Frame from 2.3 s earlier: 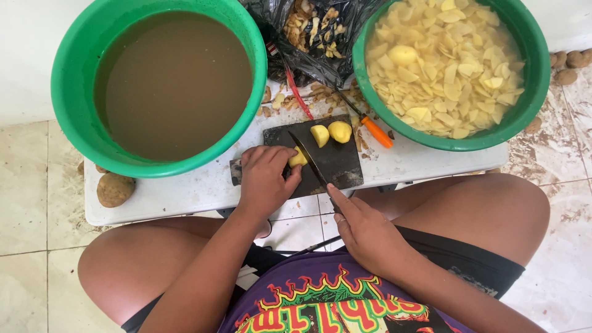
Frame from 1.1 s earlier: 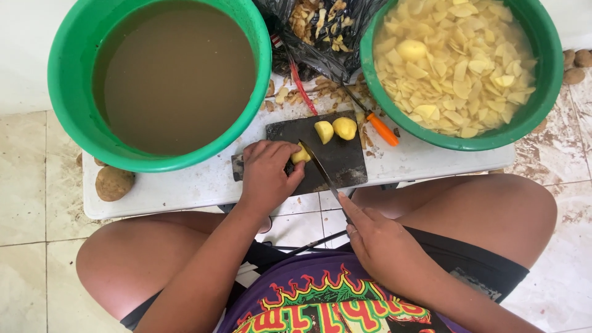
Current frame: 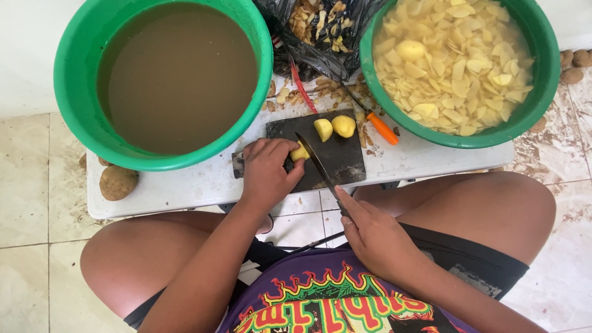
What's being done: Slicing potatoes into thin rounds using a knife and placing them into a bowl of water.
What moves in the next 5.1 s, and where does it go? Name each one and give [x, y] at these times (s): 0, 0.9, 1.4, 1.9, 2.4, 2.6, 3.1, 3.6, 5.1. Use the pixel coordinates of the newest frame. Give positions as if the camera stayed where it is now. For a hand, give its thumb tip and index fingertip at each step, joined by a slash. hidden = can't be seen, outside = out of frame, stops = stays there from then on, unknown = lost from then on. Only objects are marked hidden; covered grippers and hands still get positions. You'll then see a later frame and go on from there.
kitchen knife with dark handle: [331, 184] [327, 186] [338, 186] [342, 182] [349, 175] [347, 178] [343, 181] [332, 185] [336, 192]
thin potato slice: hidden hidden [309, 149] [326, 147] [351, 144] hidden hidden hidden hidden
left hand: [298, 159]/[297, 150] [297, 158]/[297, 152] [299, 164]/[297, 147] [303, 159]/[309, 157] [352, 142]/[359, 135] [376, 88]/[448, 24] [316, 130]/[313, 128] [298, 157]/[299, 151] [297, 157]/[298, 150]
right hand: [345, 221]/[338, 186] [339, 223]/[332, 188] [352, 223]/[344, 189] [358, 214]/[355, 185] [365, 210]/[362, 178] [359, 208]/[358, 179] [352, 212]/[355, 187] [346, 218]/[345, 194] [352, 226]/[351, 200]

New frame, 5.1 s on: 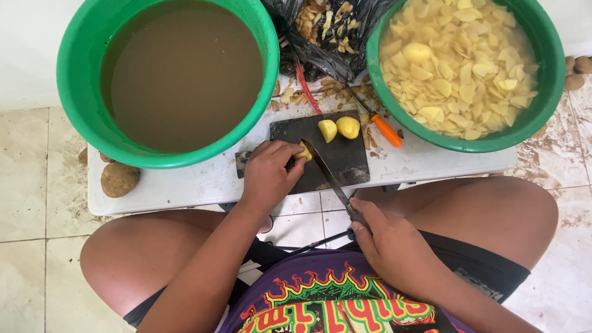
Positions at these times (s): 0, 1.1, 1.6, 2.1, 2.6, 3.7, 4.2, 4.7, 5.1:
kitchen knife with dark handle: [339, 192] [348, 188] [369, 200] [353, 191] [441, 147] [334, 176] stops
thin potato slice: hidden [315, 151] [315, 151] [312, 150] [418, 61] hidden hidden hidden hidden
left hand: [301, 156]/[302, 150] [300, 159]/[303, 148] [302, 162]/[310, 146] [303, 162]/[309, 142] [305, 163]/[304, 138] [308, 159]/[304, 149] stops
right hand: [355, 227]/[354, 201] [366, 223]/[364, 199] [390, 234]/[389, 214] [376, 211]/[366, 200] [453, 186]/[451, 169] [348, 214]/[347, 183] [349, 214]/[347, 187] [351, 213]/[352, 182] [349, 218]/[348, 185]

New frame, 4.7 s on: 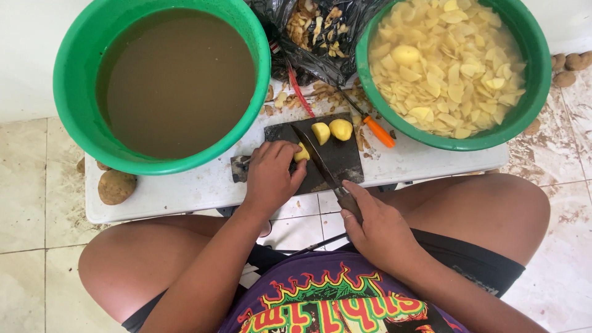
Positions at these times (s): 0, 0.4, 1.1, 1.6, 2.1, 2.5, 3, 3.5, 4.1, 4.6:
kitchen knife with dark handle: [330, 178] [329, 177] [332, 188] [327, 182] [330, 190] [337, 196] [331, 191] [336, 186] [335, 188] [343, 196]
right hand: [346, 214]/[347, 183] [344, 219]/[343, 187] [351, 232]/[346, 202] [342, 221]/[340, 195] [346, 231]/[341, 204] [357, 240]/[353, 213] [348, 232]/[345, 205] [353, 228]/[350, 201] [353, 232]/[351, 204] [367, 238]/[358, 206]

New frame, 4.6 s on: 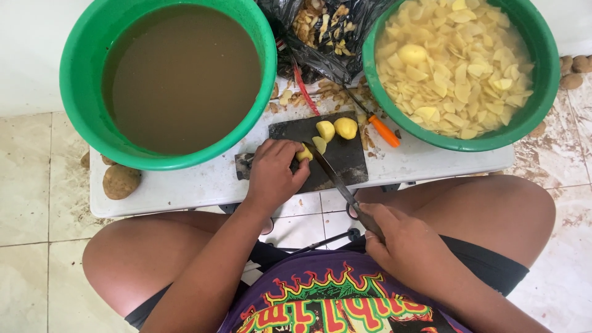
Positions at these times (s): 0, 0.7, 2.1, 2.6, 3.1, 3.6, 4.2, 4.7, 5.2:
kitchen knife with dark handle: [347, 194] [333, 189] [343, 194] [342, 194] [344, 196] [335, 192] [345, 189] [342, 190] [336, 188]
left hand: [303, 158]/[301, 151] [304, 158]/[301, 151] [302, 158]/[299, 152] [302, 158]/[300, 152] [302, 158]/[300, 152] [303, 158]/[299, 152] [303, 160]/[304, 145] [303, 162]/[307, 134] [303, 161]/[299, 151]
right hand: [370, 237]/[362, 205] [351, 230]/[346, 203] [361, 237]/[360, 208] [361, 239]/[360, 211] [367, 243]/[361, 213] [353, 234]/[349, 208] [361, 231]/[354, 207] [360, 230]/[351, 205] [356, 230]/[354, 201]

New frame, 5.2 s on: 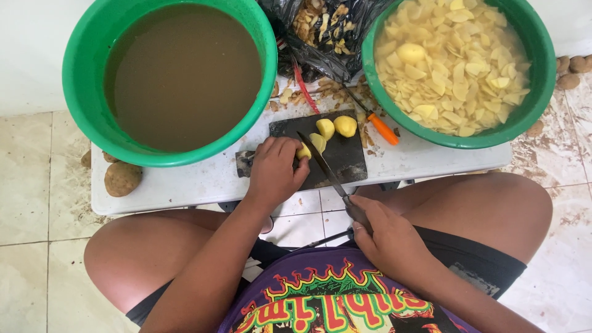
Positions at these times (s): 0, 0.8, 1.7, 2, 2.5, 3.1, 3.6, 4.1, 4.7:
kitchen knife with dark handle: [337, 185] [343, 192] [339, 194] [348, 188] [345, 190] [376, 196] [352, 184] [360, 186] [395, 154]
small pile of thin potato slices: [318, 142] [318, 142] [318, 142] [319, 143] [319, 143] [319, 143] [315, 140] [320, 139] [371, 86]
left hand: [303, 158]/[299, 149] [303, 157]/[300, 150] [302, 157]/[299, 151] [303, 158]/[304, 145] [302, 160]/[310, 137] [309, 155]/[310, 143] [310, 153]/[311, 143] [313, 161]/[302, 134] [309, 160]/[300, 135]
right hand: [356, 227]/[354, 198] [366, 236]/[360, 204] [360, 235]/[354, 208] [364, 230]/[358, 202] [366, 228]/[355, 204] [410, 230]/[395, 211] [386, 212]/[371, 193] [391, 215]/[375, 195] [424, 200]/[411, 172]

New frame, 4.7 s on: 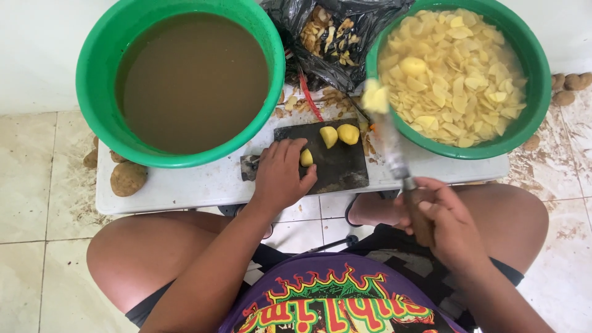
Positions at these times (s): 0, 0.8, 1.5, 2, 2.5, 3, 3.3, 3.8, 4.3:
kitchen knife with dark handle: [397, 162] [422, 152] [340, 191] [340, 190] [343, 195] [336, 192] [333, 193] [346, 196] [342, 196]
small pile of thin potato slices: [375, 96] [425, 76] stops
left hand: [313, 166]/[304, 141] [307, 170]/[303, 157] stops
right hand: [424, 207]/[412, 180] [427, 197]/[437, 168] [358, 230]/[352, 201] [360, 231]/[356, 203] [364, 238]/[359, 207] [354, 230]/[349, 204] [347, 234]/[343, 205] [362, 238]/[359, 209] [359, 238]/[355, 207]

